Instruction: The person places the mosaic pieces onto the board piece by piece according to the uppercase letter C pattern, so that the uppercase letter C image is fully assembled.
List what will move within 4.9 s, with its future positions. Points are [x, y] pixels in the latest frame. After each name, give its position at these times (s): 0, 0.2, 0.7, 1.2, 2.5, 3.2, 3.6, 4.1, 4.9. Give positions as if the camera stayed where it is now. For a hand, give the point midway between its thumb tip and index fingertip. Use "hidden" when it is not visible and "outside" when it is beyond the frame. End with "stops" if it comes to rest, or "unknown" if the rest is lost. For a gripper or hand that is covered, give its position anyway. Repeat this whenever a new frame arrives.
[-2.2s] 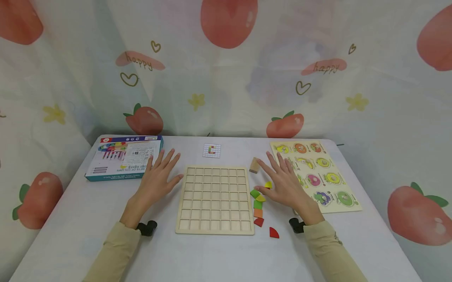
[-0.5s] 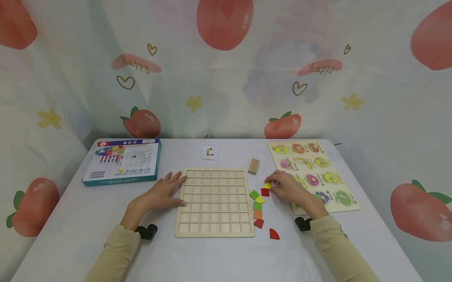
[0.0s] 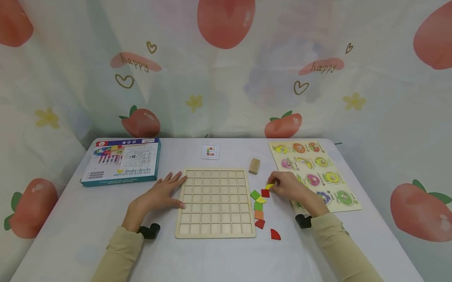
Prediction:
yellow quarter-circle tile: [269, 186] [269, 185] [260, 183] [243, 180] [224, 181] stops
right hand: [277, 186] [276, 184] [267, 184] [251, 179] [231, 178] [239, 179] [251, 182] [264, 186] [271, 190]

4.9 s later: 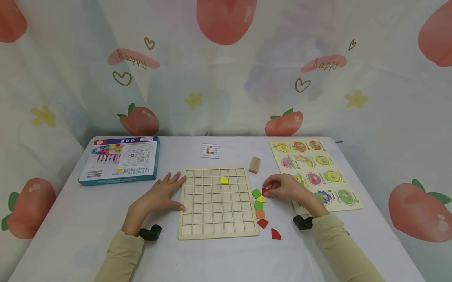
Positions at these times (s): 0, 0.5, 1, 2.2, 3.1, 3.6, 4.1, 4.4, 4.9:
red square tile: [266, 191] [264, 189] [263, 190] [261, 185] [234, 179] [227, 178] [221, 179] [217, 179] [215, 179]
right hand: [271, 190] [270, 190] [269, 191] [267, 182] [244, 177] [236, 177] [229, 178] [225, 178] [226, 178]

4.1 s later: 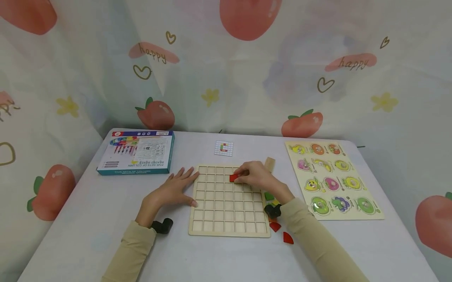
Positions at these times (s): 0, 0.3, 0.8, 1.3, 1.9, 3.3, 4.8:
yellow quarter-circle tile: [277, 203] [277, 203] [277, 203] [277, 203] [277, 203] [276, 195] [229, 175]
right hand: [242, 177] [238, 177] [239, 177] [255, 178] [274, 188] [282, 194] [238, 174]

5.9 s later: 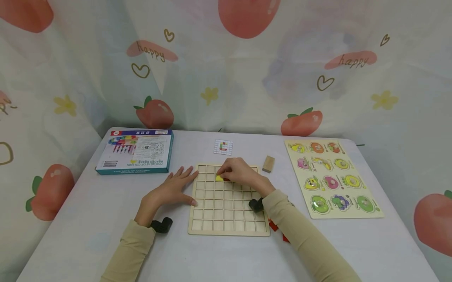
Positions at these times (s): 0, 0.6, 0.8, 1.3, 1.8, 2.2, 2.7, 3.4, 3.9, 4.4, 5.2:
green square tile: [269, 195] [269, 195] [269, 195] [269, 195] [269, 195] [268, 194] [268, 186] [247, 182] [235, 182] [228, 182] [219, 184]
right hand: [227, 175] [236, 173] [242, 174] [258, 180] [272, 189] [276, 194] [276, 185] [256, 178] [244, 181] [237, 182] [228, 185]

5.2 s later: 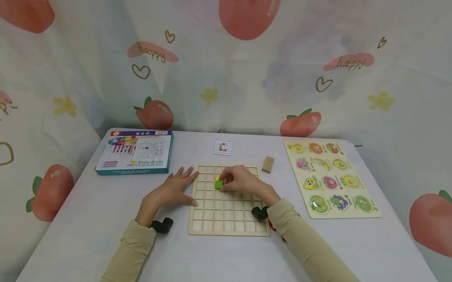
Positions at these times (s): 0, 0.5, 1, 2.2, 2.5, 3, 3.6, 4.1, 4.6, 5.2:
green square tile: [270, 207] [270, 207] [270, 207] [271, 207] [271, 206] [271, 205] [270, 202] [256, 196] [239, 191] [225, 191]
right hand: [228, 185] [231, 185] [243, 186] [277, 205] [277, 206] [278, 204] [276, 196] [262, 192] [248, 189] [235, 192]

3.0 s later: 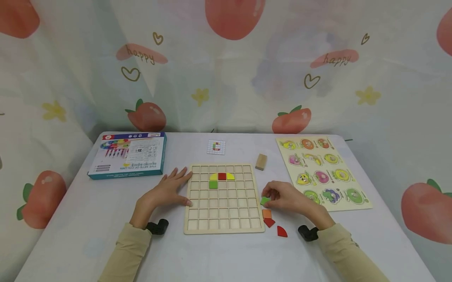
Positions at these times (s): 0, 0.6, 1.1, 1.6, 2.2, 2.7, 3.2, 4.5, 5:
green square tile: [265, 201] [263, 199] [250, 193] [233, 189] [220, 190] [213, 193] stops
right hand: [271, 200] [269, 193] [256, 190] [242, 187] [229, 190] [223, 192] [223, 194] [263, 201] [275, 210]

